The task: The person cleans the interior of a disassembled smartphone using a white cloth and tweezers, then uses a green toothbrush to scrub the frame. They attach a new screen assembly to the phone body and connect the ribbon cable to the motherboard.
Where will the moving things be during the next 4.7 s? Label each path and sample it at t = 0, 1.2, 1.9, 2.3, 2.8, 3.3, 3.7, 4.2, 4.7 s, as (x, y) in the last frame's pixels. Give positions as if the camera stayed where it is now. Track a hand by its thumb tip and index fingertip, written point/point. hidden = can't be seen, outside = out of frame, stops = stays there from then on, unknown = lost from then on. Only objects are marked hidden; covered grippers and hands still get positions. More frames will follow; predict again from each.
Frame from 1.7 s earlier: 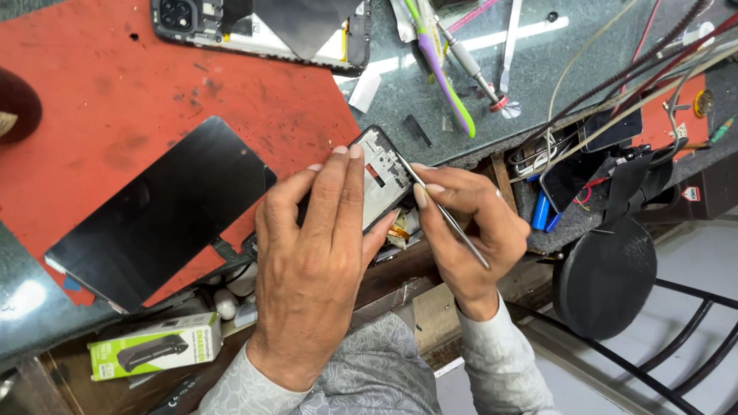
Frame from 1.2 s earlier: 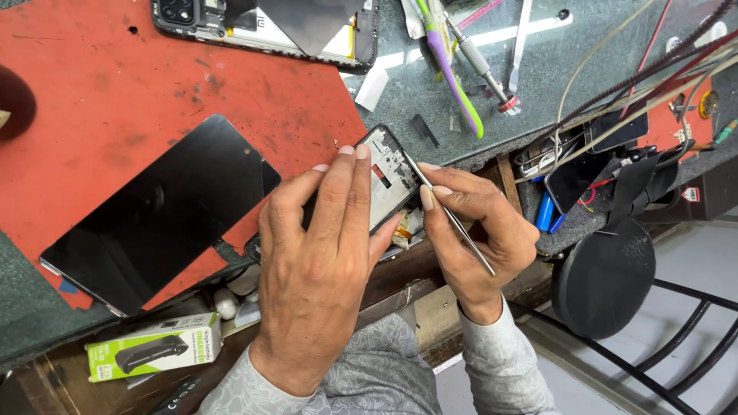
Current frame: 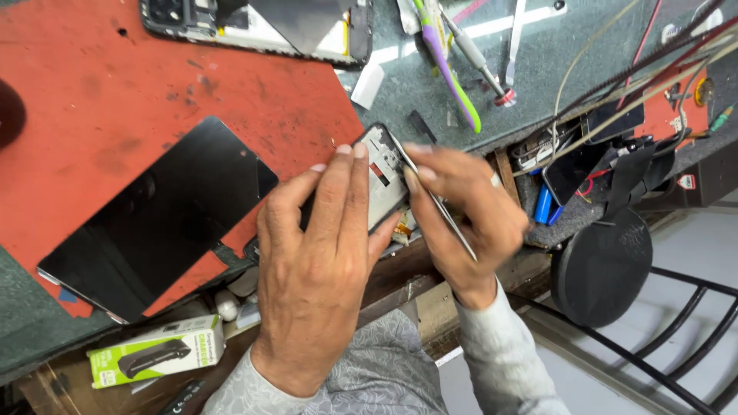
metal tweezers: (435, 198) (432, 203) (437, 213) (435, 217) (428, 200) (428, 204) (426, 212) (428, 214) (424, 219)

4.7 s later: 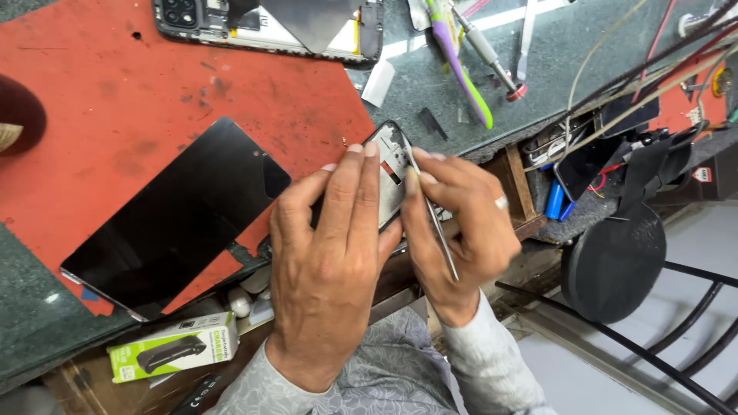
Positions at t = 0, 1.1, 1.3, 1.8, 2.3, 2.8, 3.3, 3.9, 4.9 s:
metal tweezers: (432, 214) (477, 231) (479, 240) (474, 239) (474, 244) (469, 230) (472, 230) (469, 226) (507, 241)
right hand: (413, 171)/(429, 176) (448, 194)/(467, 200) (451, 201)/(469, 204) (453, 207)/(469, 219) (450, 208)/(467, 213) (449, 202)/(466, 213) (448, 203)/(463, 207) (444, 197)/(460, 202) (472, 217)/(484, 205)

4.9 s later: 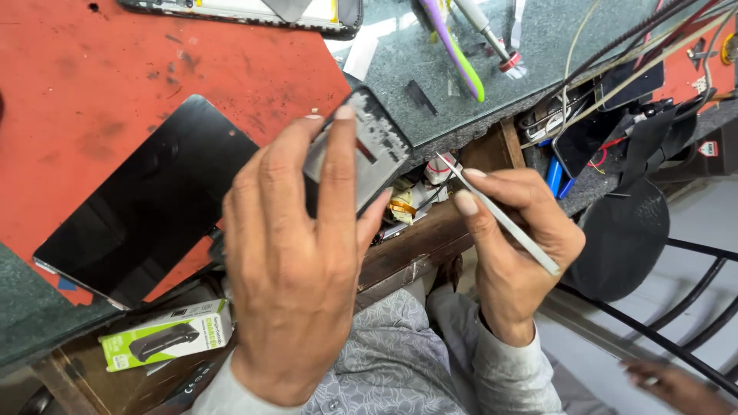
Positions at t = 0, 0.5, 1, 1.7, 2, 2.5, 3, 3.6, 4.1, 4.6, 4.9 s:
black and silver phone frame: (362, 159) (324, 151) (329, 140) (331, 141) (332, 139) (335, 141) (330, 146) (329, 150) (325, 176) (354, 217) (407, 191)
metal tweezers: (498, 214) (449, 194) (433, 199) (435, 204) (432, 219) (448, 195) (436, 208) (439, 220) (469, 210) (482, 238) (516, 167)
left hand: (379, 205)/(339, 116) (287, 187)/(274, 119) (298, 179)/(293, 119) (303, 183)/(297, 119) (301, 185)/(298, 121) (307, 180)/(304, 123) (303, 186)/(292, 121) (300, 190)/(288, 122) (342, 205)/(271, 128) (348, 177)/(319, 155) (332, 222)/(343, 198)
right hand: (461, 191)/(473, 177) (395, 182)/(403, 178) (380, 187)/(391, 184) (380, 192)/(391, 183) (372, 204)/(381, 192) (389, 179)/(399, 170) (391, 185)/(397, 176) (393, 187)/(392, 182) (419, 180)/(436, 178) (445, 208)/(420, 178) (447, 133)/(442, 121)

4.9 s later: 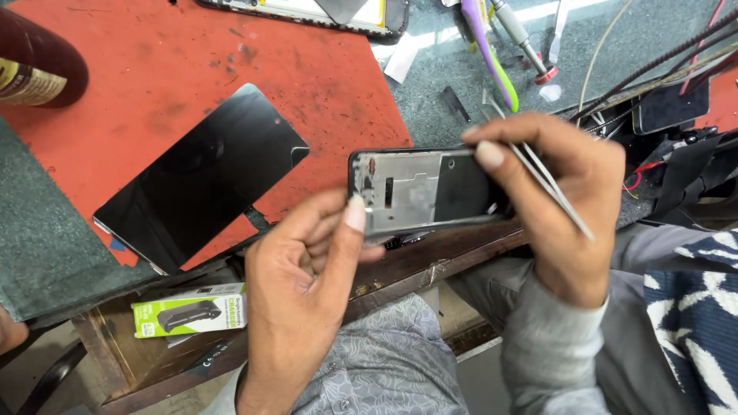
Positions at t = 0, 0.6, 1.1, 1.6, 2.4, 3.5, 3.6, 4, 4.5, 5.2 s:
black and silver phone frame: (432, 189) (407, 165) (407, 158) (411, 155) (410, 152) (416, 156) stops
metal tweezers: (542, 175) (432, 219) (422, 210) (421, 199) (416, 213) (411, 224) (403, 228) (405, 222) (397, 230) (403, 231)
left hand: (357, 211)/(370, 191) (342, 210)/(370, 198) (347, 207)/(367, 189) (350, 206)/(369, 187) (350, 207)/(367, 188) (352, 209)/(369, 188) stops
right hand: (477, 137)/(473, 125) (378, 205)/(375, 185) (370, 197)/(377, 177) (376, 188)/(381, 171) (365, 194)/(377, 184) (365, 189)/(377, 184) (359, 194)/(371, 186) (356, 190)/(373, 180) (355, 189)/(369, 187) (360, 188)/(371, 187)

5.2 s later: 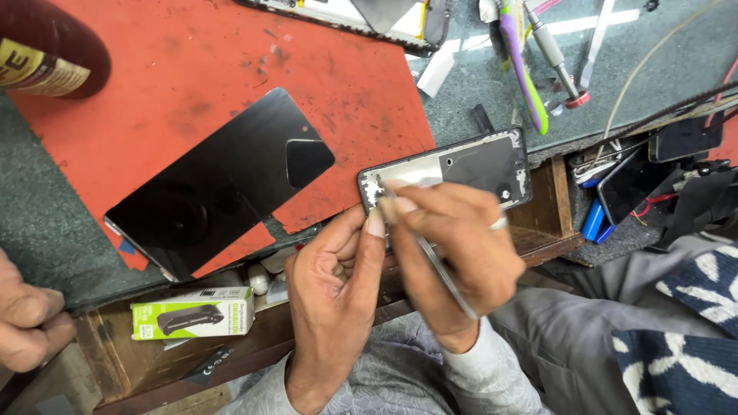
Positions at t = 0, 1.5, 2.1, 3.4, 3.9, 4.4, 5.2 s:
black and silver phone frame: (444, 175) (439, 184) (579, 191) (507, 242) (525, 394) (366, 342) (355, 309)
metal tweezers: (430, 254) (586, 233) hidden (673, 351) outside (604, 114) (534, 97)
green and purple toothbrush: (520, 66) (520, 66) (520, 66) (520, 66) (520, 66) (520, 66) (542, 12)
left hand: (380, 224)/(393, 205) (376, 220)/(393, 204) (396, 260)/(414, 222) (470, 384)/(394, 210) outside/(436, 307) (324, 294)/(391, 240) (310, 265)/(373, 218)
right hand: (386, 205)/(401, 207) (535, 185)/(538, 181) (655, 248)/(662, 226) (601, 265)/(599, 221) (621, 398)/(628, 332) (540, 110)/(569, 139) (549, 28)/(586, 17)

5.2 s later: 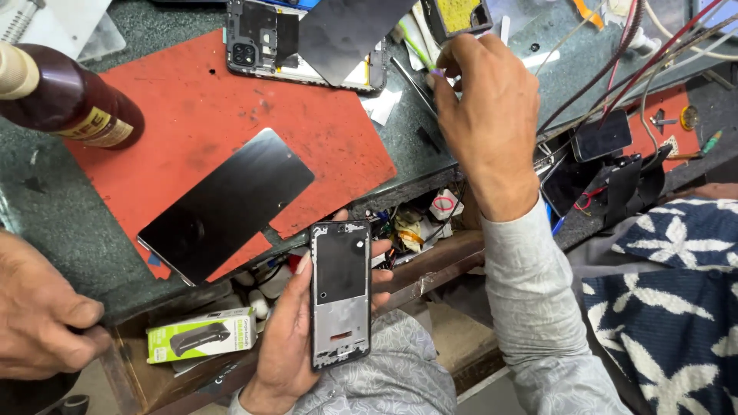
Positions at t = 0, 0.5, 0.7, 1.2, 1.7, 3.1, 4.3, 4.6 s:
black and silver phone frame: (341, 293) (347, 301) (351, 307) (341, 312) (331, 282) (357, 261) (349, 249) (344, 242)
green and purple toothbrush: (429, 65) (491, 131) (433, 244) (492, 233) (462, 232) (373, 245) (428, 381) (447, 263)
left hand: (301, 259)/(346, 221) (312, 260)/(353, 220) (311, 259)/(367, 229) (302, 263)/(352, 219) (277, 259)/(316, 194) (280, 225)/(328, 154) (281, 197)/(332, 139) (263, 196)/(329, 139)
right hand: (438, 74)/(455, 63) (498, 157)/(506, 142) (441, 246)/(438, 227) (487, 236)/(490, 228) (465, 239)/(470, 223) (412, 286)/(394, 257) (447, 367)/(411, 360) (451, 272)/(429, 251)

